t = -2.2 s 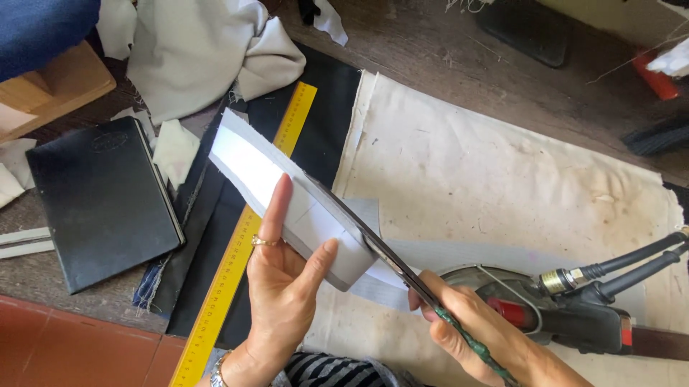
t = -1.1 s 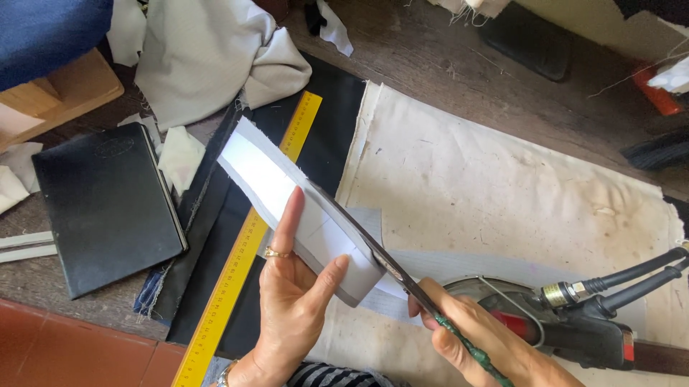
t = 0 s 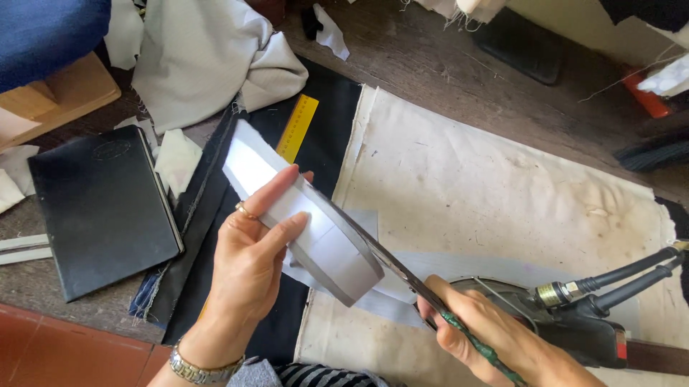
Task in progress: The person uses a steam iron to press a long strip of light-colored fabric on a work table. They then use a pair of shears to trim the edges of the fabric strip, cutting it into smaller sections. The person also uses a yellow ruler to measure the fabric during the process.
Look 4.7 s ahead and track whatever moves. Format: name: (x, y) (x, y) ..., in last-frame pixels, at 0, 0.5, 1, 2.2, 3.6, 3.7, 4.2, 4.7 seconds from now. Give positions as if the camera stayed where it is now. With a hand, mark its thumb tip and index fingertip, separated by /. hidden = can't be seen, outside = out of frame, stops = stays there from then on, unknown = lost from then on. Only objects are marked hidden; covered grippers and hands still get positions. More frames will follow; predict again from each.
light grey fabric strip with white interfacing: (309, 218) (325, 238) (331, 241) (333, 241) (333, 243) (333, 244) (337, 246) (331, 239)
green-handled tailor's shears: (403, 273) (411, 272) (421, 279) (428, 285) (420, 279) (420, 278) (423, 280) (424, 282)
left hand: (304, 217)/(295, 169) (339, 249)/(292, 176) (307, 233)/(293, 187) (347, 252)/(301, 190) (358, 260)/(294, 187) (358, 262)/(292, 188) (361, 263)/(295, 189) (335, 246)/(296, 185)
right hand: (436, 320)/(425, 316) (442, 324)/(417, 297) (452, 325)/(417, 299) (467, 338)/(441, 317) (459, 325)/(433, 311) (457, 325)/(434, 312) (453, 325)/(445, 319) (463, 330)/(425, 313)

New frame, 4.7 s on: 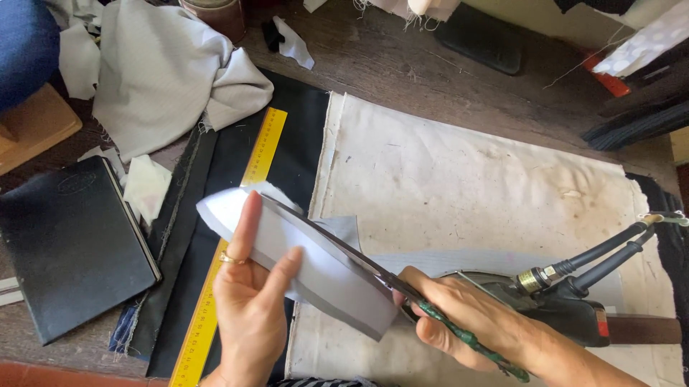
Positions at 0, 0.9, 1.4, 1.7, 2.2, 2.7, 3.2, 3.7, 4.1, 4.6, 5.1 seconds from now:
light grey fabric strip with white interfacing: (296, 247) (299, 252) (301, 245) (317, 240) (324, 240) (321, 239) (324, 238) (326, 242) (327, 243) (289, 261) (55, 338)
green-handled tailor's shears: (389, 279) (387, 274) (387, 264) (387, 261) (388, 256) (387, 256) (384, 252) (379, 248) (381, 248) (394, 157) (373, 130)
left hand: (300, 254)/(257, 197) (329, 269)/(269, 207) (279, 232)/(257, 189) (311, 242)/(257, 177) (326, 248)/(278, 183) (325, 249)/(273, 183) (330, 252)/(275, 184) (333, 254)/(280, 188) (333, 255)/(281, 190) (278, 275)/(244, 221) (75, 350)/(43, 294)
right hand: (423, 323)/(396, 310) (406, 322)/(404, 303) (405, 304)/(412, 303) (415, 304)/(393, 297) (416, 298)/(392, 292) (409, 298)/(397, 299) (409, 292)/(392, 293) (401, 283)/(392, 291) (394, 282)/(386, 289) (383, 190)/(408, 183) (363, 178)/(370, 154)

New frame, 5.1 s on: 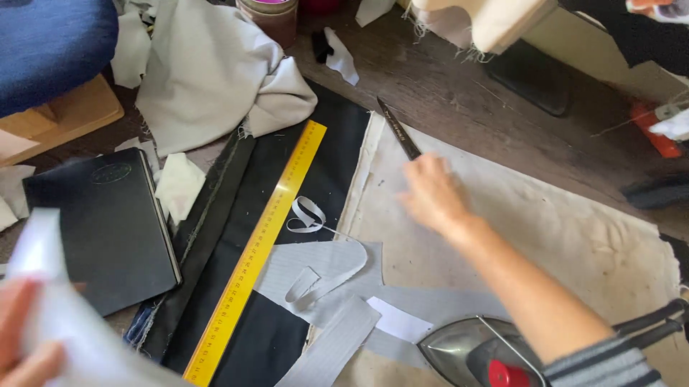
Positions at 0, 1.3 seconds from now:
light grey fabric strip with white interfacing: (75, 328) (201, 310)
left hand: (93, 343)/(70, 281) (200, 300)/(198, 277)
right hand: (395, 201)/(405, 178) (350, 202)/(346, 205)

